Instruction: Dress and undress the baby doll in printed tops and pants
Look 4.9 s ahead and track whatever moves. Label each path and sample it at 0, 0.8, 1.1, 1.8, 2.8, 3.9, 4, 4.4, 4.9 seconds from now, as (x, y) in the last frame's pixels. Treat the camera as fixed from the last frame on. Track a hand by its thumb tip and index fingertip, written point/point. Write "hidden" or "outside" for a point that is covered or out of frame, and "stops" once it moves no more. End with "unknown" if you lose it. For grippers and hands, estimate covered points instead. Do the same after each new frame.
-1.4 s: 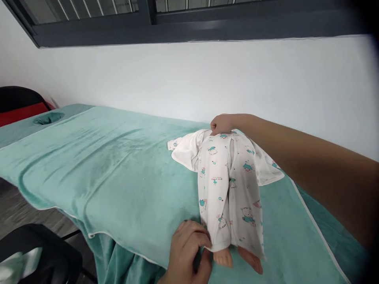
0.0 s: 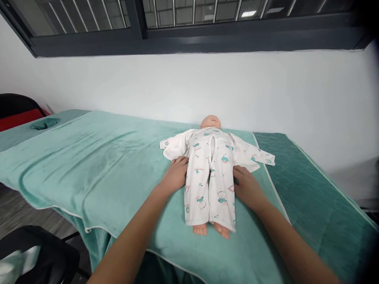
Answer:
white printed baby top: (210, 133) (210, 133) (210, 133) (210, 133) (213, 135) (220, 146) stops
left hand: (189, 172)/(195, 168) (190, 170)/(193, 166) (191, 171)/(194, 169) (193, 173)/(196, 168) (174, 164)/(179, 159) (171, 159)/(170, 154) (171, 158)/(171, 154) (174, 157)/(172, 165) (174, 158)/(172, 166)
right hand: (231, 180)/(226, 176) (235, 178)/(232, 180) (236, 177)/(231, 178) (233, 182)/(227, 182) (241, 176)/(239, 176) (224, 171)/(220, 159) (233, 163)/(232, 153) (225, 138)/(227, 142) (222, 135)/(230, 133)

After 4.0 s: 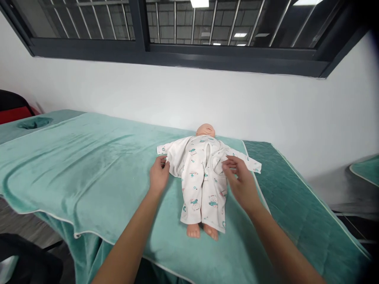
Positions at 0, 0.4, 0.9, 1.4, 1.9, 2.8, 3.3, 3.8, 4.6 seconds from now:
white printed baby top: (217, 151) (215, 152) (215, 152) (215, 152) (209, 151) (211, 152) (207, 149) (208, 148) (207, 152)
left hand: (168, 162)/(168, 158) (171, 161)/(169, 169) stops
right hand: (225, 167)/(224, 158) (219, 145)/(220, 149) (216, 142)/(223, 140) (215, 139)/(213, 140) (208, 163)/(212, 150) (212, 175)/(210, 171) (209, 153)/(213, 153) (210, 150)/(210, 156) (225, 188)/(224, 184)

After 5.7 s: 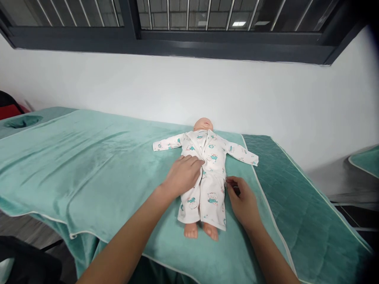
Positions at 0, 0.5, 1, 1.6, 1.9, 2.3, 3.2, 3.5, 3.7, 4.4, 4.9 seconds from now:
left hand: (200, 168)/(204, 165) (185, 132)/(187, 137) (198, 122)/(200, 121) (200, 124)/(201, 127) (202, 126)/(202, 129) (202, 127)/(202, 129) (202, 127)/(204, 129) (202, 128)/(203, 129) (205, 128)/(204, 129) (203, 129)/(203, 127) (202, 130)/(206, 128)
right hand: (228, 183)/(226, 180) (221, 135)/(220, 136) (208, 130)/(209, 135) (207, 127)/(205, 130) (207, 128)/(206, 130) (205, 129)/(205, 130) (204, 131)/(205, 130) (202, 132)/(205, 131) (203, 134)/(204, 132) (201, 134)/(204, 129) (207, 130)/(206, 128)

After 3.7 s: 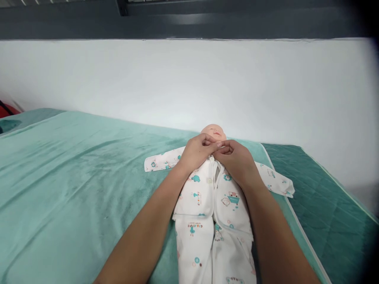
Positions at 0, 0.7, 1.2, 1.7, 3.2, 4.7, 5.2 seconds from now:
left hand: (220, 144)/(217, 144) (217, 146)/(216, 142) (214, 147)/(219, 144) (212, 147)/(222, 146) (220, 163)/(220, 166) (220, 168)/(216, 162) (217, 170)/(211, 160)
right hand: (216, 153)/(217, 148) (212, 153)/(216, 144) (222, 148)/(220, 143) (229, 150)/(219, 149) (225, 166)/(223, 168) (215, 176)/(217, 165) (214, 176)/(216, 163)

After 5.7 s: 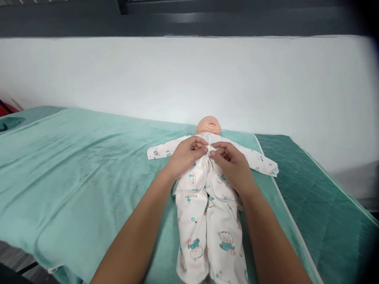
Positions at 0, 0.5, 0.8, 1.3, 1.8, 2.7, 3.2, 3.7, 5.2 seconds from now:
left hand: (208, 149)/(208, 145) (207, 164)/(206, 165) (209, 166)/(206, 168) (216, 166)/(210, 166) (212, 167)/(211, 167) (204, 170)/(207, 169) (202, 172)/(209, 163) (205, 174)/(209, 166) (160, 160)/(164, 145)
right hand: (212, 152)/(212, 146) (208, 168)/(220, 174) (212, 171)/(220, 179) (218, 163)/(221, 173) (213, 161)/(215, 174) (215, 158)/(213, 165) (212, 160)/(211, 168) (211, 165)/(210, 165) (227, 159)/(224, 145)

